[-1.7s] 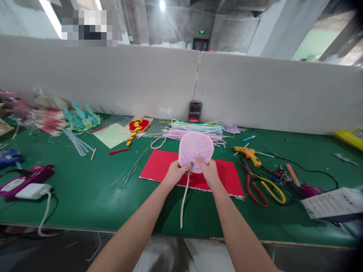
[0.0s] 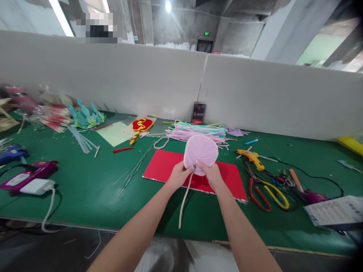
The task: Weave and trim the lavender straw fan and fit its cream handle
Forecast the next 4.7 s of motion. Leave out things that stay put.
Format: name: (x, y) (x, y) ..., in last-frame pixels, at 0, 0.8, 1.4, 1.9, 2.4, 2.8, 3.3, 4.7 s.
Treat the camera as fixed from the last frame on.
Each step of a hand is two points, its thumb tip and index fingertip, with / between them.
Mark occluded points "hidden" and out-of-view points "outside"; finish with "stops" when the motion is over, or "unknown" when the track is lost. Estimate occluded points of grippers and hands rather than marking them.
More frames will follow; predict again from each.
lavender woven fan with cream trim and stem: (201, 153) (197, 156) (193, 163) (194, 163) (196, 160) (196, 161) (194, 162) (191, 164)
left hand: (195, 167)/(195, 164) (188, 159)/(188, 157) (190, 160)/(187, 156) (192, 162)/(189, 155) (188, 160)/(188, 155) (187, 160)/(187, 156) (187, 159)/(187, 155) (184, 157)/(184, 155)
right hand: (197, 163)/(198, 155) (206, 155)/(202, 154) (203, 157)/(198, 159) (206, 155)/(200, 156) (207, 156)/(202, 154) (207, 156)/(202, 154) (205, 156)/(201, 155) (203, 158)/(201, 157)

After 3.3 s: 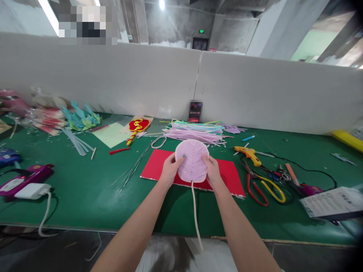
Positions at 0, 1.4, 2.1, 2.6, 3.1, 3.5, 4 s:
lavender woven fan with cream trim and stem: (192, 160) (188, 163) (188, 164) (189, 164) (190, 167) (191, 161) (199, 154)
left hand: (185, 158)/(184, 154) (182, 156)/(182, 154) (182, 156)/(181, 154) (183, 156)/(183, 156) (185, 158)/(184, 155) (179, 154)/(182, 154) (190, 162)/(188, 158)
right hand: (203, 154)/(199, 154) (200, 156)/(198, 155) (199, 158)/(196, 155) (200, 157)/(198, 157) (199, 157)/(196, 157) (203, 154)/(201, 156) (212, 152)/(209, 151)

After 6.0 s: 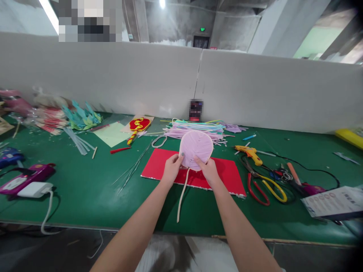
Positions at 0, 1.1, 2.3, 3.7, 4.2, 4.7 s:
left hand: (184, 155)/(185, 159) (178, 154)/(177, 147) (181, 154)/(183, 154) (186, 158)/(188, 155) stops
right hand: (194, 158)/(194, 155) (197, 156)/(197, 152) (194, 159)/(193, 155) (200, 156)/(199, 151) stops

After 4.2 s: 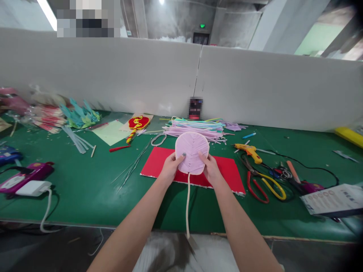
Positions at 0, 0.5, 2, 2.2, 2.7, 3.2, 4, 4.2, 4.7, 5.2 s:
lavender woven fan with cream trim and stem: (192, 153) (192, 153) (191, 157) (191, 157) (190, 158) (189, 157) (195, 158) (195, 158) (196, 161) (196, 162)
left hand: (185, 156)/(186, 152) (187, 157)/(187, 152) (188, 158)/(186, 153) (188, 158)/(186, 153) (190, 162)/(188, 154) (190, 161)/(188, 154) (194, 168)/(193, 160) (194, 169)/(193, 161) (195, 171)/(195, 162) (195, 172)/(195, 163)
right hand: (199, 153)/(197, 150) (201, 152)/(197, 151) (195, 156)/(194, 154) (196, 156)/(194, 153) (193, 159)/(193, 152) (194, 157)/(194, 151) (196, 157)/(195, 153) (195, 158)/(196, 153) (199, 155)/(198, 152) (198, 157)/(198, 153)

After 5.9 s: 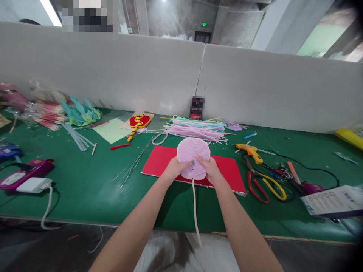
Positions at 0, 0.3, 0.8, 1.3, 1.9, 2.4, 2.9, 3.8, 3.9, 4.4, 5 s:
lavender woven fan with cream trim and stem: (193, 158) (193, 157) (197, 145) (207, 143) (204, 144) (202, 141) (204, 142) (201, 144) (202, 143) (198, 144) (194, 150)
left hand: (194, 163)/(191, 155) (193, 162)/(190, 155) (188, 153)/(189, 154) (200, 167)/(200, 163) (196, 164)/(196, 163) (193, 160)/(191, 160) (193, 160)/(193, 160) (194, 161)/(196, 162) (193, 161)/(196, 161) (193, 159)/(192, 157) (188, 154)/(188, 152)
right hand: (196, 156)/(195, 153) (196, 156)/(194, 154) (199, 154)/(200, 157) (204, 151)/(203, 149) (201, 153)/(201, 149) (200, 153)/(199, 159) (197, 155)/(197, 159) (198, 155)/(198, 159) (198, 155)/(198, 158) (199, 154)/(197, 157) (205, 151)/(200, 156)

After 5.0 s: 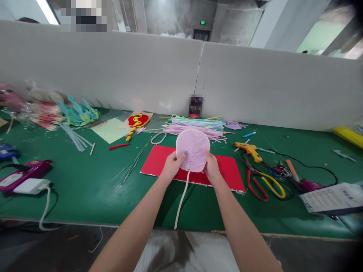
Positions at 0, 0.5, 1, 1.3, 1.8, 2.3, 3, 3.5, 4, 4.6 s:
left hand: (187, 153)/(187, 152) (189, 155)/(189, 153) (189, 155)/(189, 154) (185, 152)/(188, 150) (186, 153)/(186, 147) (185, 151)/(187, 150) (171, 146)/(187, 148) (189, 155)/(191, 164) (184, 152)/(186, 149) (185, 152)/(189, 156)
right hand: (204, 150)/(199, 155) (207, 150)/(202, 147) (207, 150)/(202, 147) (208, 148)/(203, 146) (207, 148)/(203, 147) (205, 150)/(200, 148) (206, 149)/(202, 147) (206, 149)/(204, 146) (199, 153)/(198, 150) (199, 152)/(197, 149)

